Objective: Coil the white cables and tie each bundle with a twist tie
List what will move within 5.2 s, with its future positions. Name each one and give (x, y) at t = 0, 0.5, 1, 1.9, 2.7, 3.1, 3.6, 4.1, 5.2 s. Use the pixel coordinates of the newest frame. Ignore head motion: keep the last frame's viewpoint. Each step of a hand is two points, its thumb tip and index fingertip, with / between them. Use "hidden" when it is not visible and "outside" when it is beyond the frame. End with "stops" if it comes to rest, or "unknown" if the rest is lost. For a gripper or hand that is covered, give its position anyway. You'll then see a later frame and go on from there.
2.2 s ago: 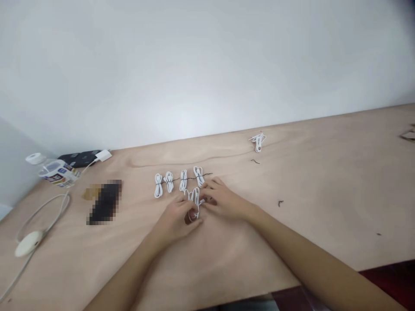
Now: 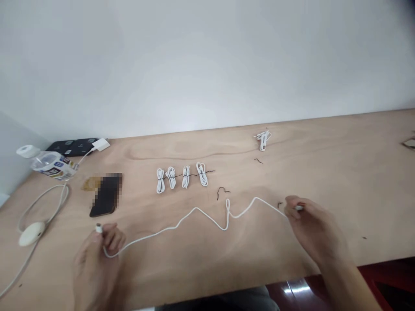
white cable: (206, 214) (202, 211) (196, 215) (198, 217) (198, 217) (200, 218) (200, 217) (197, 216) (197, 223)
right hand: (303, 206)/(295, 205) (228, 241)/(221, 234) (216, 252)/(210, 246) (214, 255)/(211, 247) (214, 257)/(211, 255) (241, 229)/(234, 219) (214, 213)/(220, 200) (199, 220)/(199, 203) (207, 213)/(205, 217)

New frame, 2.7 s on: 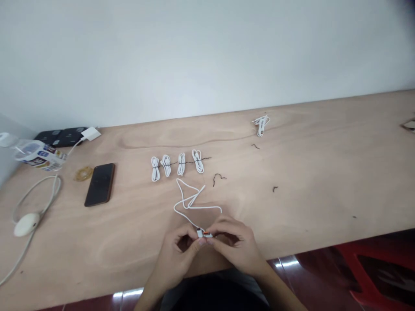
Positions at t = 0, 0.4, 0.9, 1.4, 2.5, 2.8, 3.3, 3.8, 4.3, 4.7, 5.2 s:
white cable: (192, 203) (194, 205) (194, 203) (191, 203) (191, 209) (197, 209) (201, 213) (212, 171) (205, 179) (204, 183) (196, 173)
left hand: (207, 240)/(202, 247) (185, 227)/(188, 232) (187, 219)/(186, 215) (180, 220)/(185, 231) (169, 208)/(173, 204) (186, 212)/(188, 207) (192, 203)/(191, 200) (184, 174)/(197, 191) (208, 190)/(212, 181) (200, 186)/(198, 204) (195, 179)/(193, 192)
right hand: (208, 240)/(205, 238) (235, 213)/(228, 204) (209, 200)/(215, 187) (194, 206)/(193, 190) (201, 200)/(200, 203) (198, 197)/(192, 200) (185, 235)/(187, 220) (195, 173)/(196, 172) (198, 171)/(190, 179) (200, 176)/(204, 184) (211, 163)/(208, 168)

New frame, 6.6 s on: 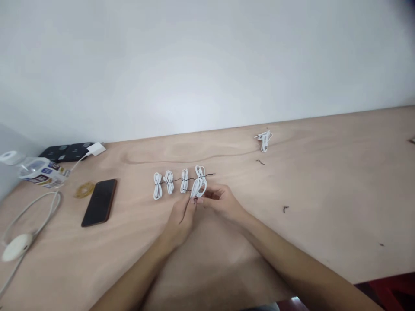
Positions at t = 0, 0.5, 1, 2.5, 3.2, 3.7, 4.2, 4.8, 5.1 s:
white cable: (198, 188) (199, 191) (202, 196) (197, 196) (201, 192) (198, 194) (208, 178) (215, 175) (217, 176)
black twist tie: (187, 206) (190, 206) (200, 196) (199, 197) (198, 195) (198, 197) (208, 186) (217, 176) (217, 175)
right hand: (198, 203)/(194, 194) (199, 197)/(193, 193) (199, 193)/(200, 198) (202, 200)/(195, 194) (201, 199)/(199, 193) (201, 201)/(196, 195) (212, 187)/(209, 180) (213, 176)/(212, 172) (199, 204)/(211, 215)

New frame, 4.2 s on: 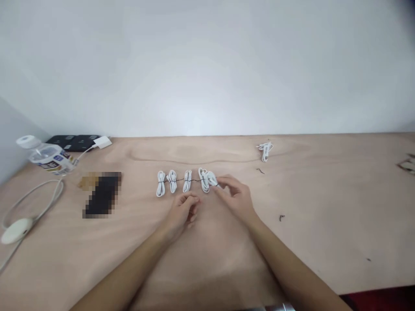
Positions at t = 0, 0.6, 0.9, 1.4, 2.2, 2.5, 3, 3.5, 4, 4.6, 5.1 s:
black twist tie: (210, 188) (219, 179) stops
white cable: (161, 183) (161, 183) (161, 183) (161, 183) (161, 183) (161, 183) (161, 183) (161, 183) (161, 178) (175, 177) (194, 190)
black twist tie: (161, 182) (161, 182) (161, 182) (161, 182) (161, 182) (161, 182) (161, 182) (161, 182) (161, 182) (175, 181) (198, 193)
left hand: (199, 199)/(199, 203) (200, 210)/(201, 218) (207, 219)/(192, 227) (204, 217)/(189, 222) (201, 212)/(187, 220) (202, 213)/(189, 222) (202, 212)/(190, 221) (179, 186)/(179, 190) (162, 183)/(162, 184) (178, 181)/(172, 174) (198, 195)/(193, 190)
right hand: (216, 188)/(213, 182) (216, 179)/(215, 175) (201, 204)/(212, 216) (199, 210)/(205, 214) (196, 213)/(199, 215) (196, 212)/(202, 216) (196, 211)/(205, 217) (195, 209)/(207, 215) (195, 207)/(209, 214) (205, 190)/(202, 200) (204, 193)/(204, 193)

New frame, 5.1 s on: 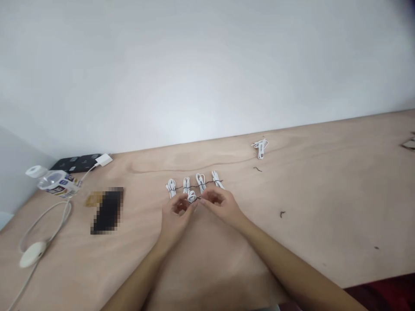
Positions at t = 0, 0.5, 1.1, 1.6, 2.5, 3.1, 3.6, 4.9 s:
white cable: (192, 198) (194, 201) (191, 203) (191, 204) (191, 204) (194, 207) (197, 214) (205, 236)
black twist tie: (196, 200) (196, 203) (195, 201) (196, 201) (196, 201) (197, 202) (200, 212) (207, 221)
left hand: (196, 202)/(191, 198) (198, 205)/(196, 200) (195, 203)/(192, 199) (195, 204)/(193, 199) (196, 204)/(194, 201) (195, 203)/(196, 199) (202, 214)/(201, 209) (209, 234)/(207, 221)
right hand: (201, 200)/(202, 200) (204, 203)/(199, 204) (200, 201)/(200, 198) (201, 201)/(202, 204) (200, 201)/(202, 203) (202, 201)/(202, 203) (204, 208)/(204, 211) (209, 208)/(211, 209)

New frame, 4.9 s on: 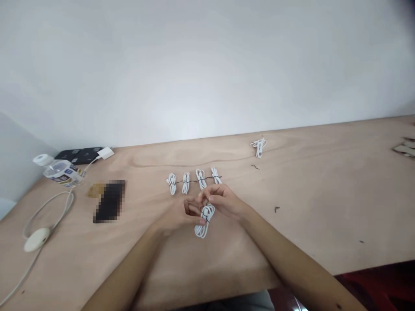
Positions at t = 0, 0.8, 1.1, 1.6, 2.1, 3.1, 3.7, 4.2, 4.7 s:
white cable: (204, 221) (200, 208) (204, 211) (203, 227) (194, 222) (168, 227) (168, 222) (172, 227) (185, 225)
black twist tie: (205, 213) hidden hidden hidden (230, 215) stops
left hand: (207, 223)/(205, 212) (199, 206)/(202, 203) (202, 208)/(205, 204) (184, 222)/(183, 214) (147, 226)/(152, 222) (153, 235)/(161, 230) (152, 229)/(158, 223) (154, 214)/(155, 215) (177, 228)/(175, 227)
right hand: (208, 199)/(209, 201) (221, 200)/(219, 202) (213, 209)/(207, 213) (216, 216)/(212, 208) (255, 205)/(252, 196) (173, 255)/(175, 255) (175, 237)/(169, 236) (181, 252)/(175, 251) (184, 247)/(184, 248)

